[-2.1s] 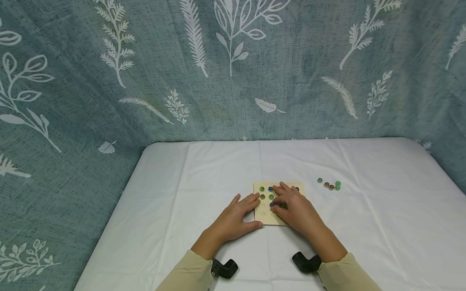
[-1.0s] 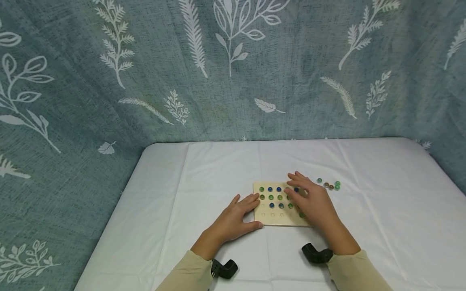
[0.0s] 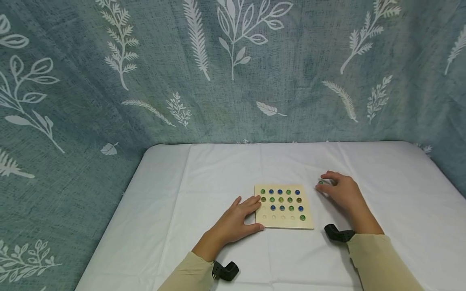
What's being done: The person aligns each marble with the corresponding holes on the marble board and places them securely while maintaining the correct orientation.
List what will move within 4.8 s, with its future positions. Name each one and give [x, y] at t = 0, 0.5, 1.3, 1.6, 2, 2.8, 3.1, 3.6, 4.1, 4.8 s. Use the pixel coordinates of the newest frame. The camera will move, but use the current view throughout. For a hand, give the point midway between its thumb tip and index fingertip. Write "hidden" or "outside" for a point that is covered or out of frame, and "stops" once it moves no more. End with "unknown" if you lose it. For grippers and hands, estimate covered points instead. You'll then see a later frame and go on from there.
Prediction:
teal-green glass marble: [320, 183] [320, 183] [320, 183] [320, 184] [314, 182] [272, 200] [267, 203] [265, 206] stops
right hand: [321, 179] [321, 183] [322, 182] [322, 183] [316, 182] [276, 197] [270, 202] [268, 207] stops

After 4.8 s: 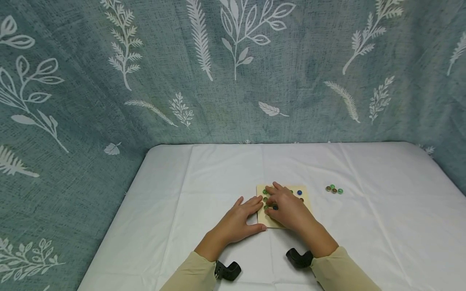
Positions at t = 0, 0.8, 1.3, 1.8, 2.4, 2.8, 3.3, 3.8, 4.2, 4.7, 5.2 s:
amber glass marble: [328, 188] [328, 188] [328, 188] [328, 188] [328, 188] [327, 189] [327, 188] [328, 187] [319, 192] [300, 210] [296, 216]
right hand: [269, 207] [298, 184] [325, 175] [330, 181] [329, 185] [328, 186] [327, 185] [329, 184] [320, 190] [302, 209] [297, 216]

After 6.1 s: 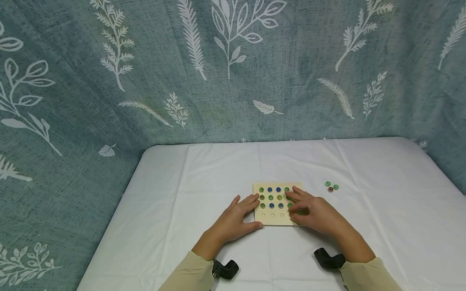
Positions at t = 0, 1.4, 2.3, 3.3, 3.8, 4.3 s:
right hand: [291, 213] [327, 182] [333, 183] [334, 185] [340, 185] [339, 186]

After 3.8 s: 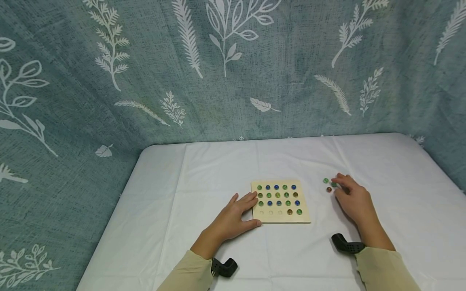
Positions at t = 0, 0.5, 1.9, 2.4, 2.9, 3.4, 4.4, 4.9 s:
green glass marble: [334, 185] [336, 187] [335, 183] [294, 201] [281, 210] stops
right hand: [337, 182] [337, 183] [334, 181] [295, 201] [283, 210] [283, 211] [328, 175] [327, 178]

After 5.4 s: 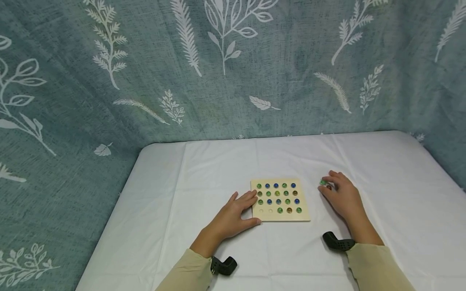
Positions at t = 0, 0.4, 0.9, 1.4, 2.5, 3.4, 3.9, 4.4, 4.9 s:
green glass marble: [323, 183] [322, 185] [322, 185] [322, 185] [314, 183] [273, 210] stops
right hand: [324, 181] [323, 183] [323, 183] [323, 184] [315, 182] [275, 209] [274, 210] [274, 210] [281, 201]

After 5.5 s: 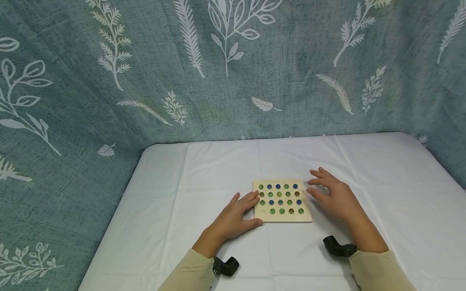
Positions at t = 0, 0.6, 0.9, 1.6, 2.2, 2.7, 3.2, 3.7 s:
reddish-brown glass marble: [330, 188] [330, 188] [330, 188] [330, 189] [330, 190] [313, 188] [275, 204] [265, 210]
right hand: [310, 185] [329, 182] [334, 183] [331, 187] [331, 188] [314, 187] [279, 206] [270, 211]

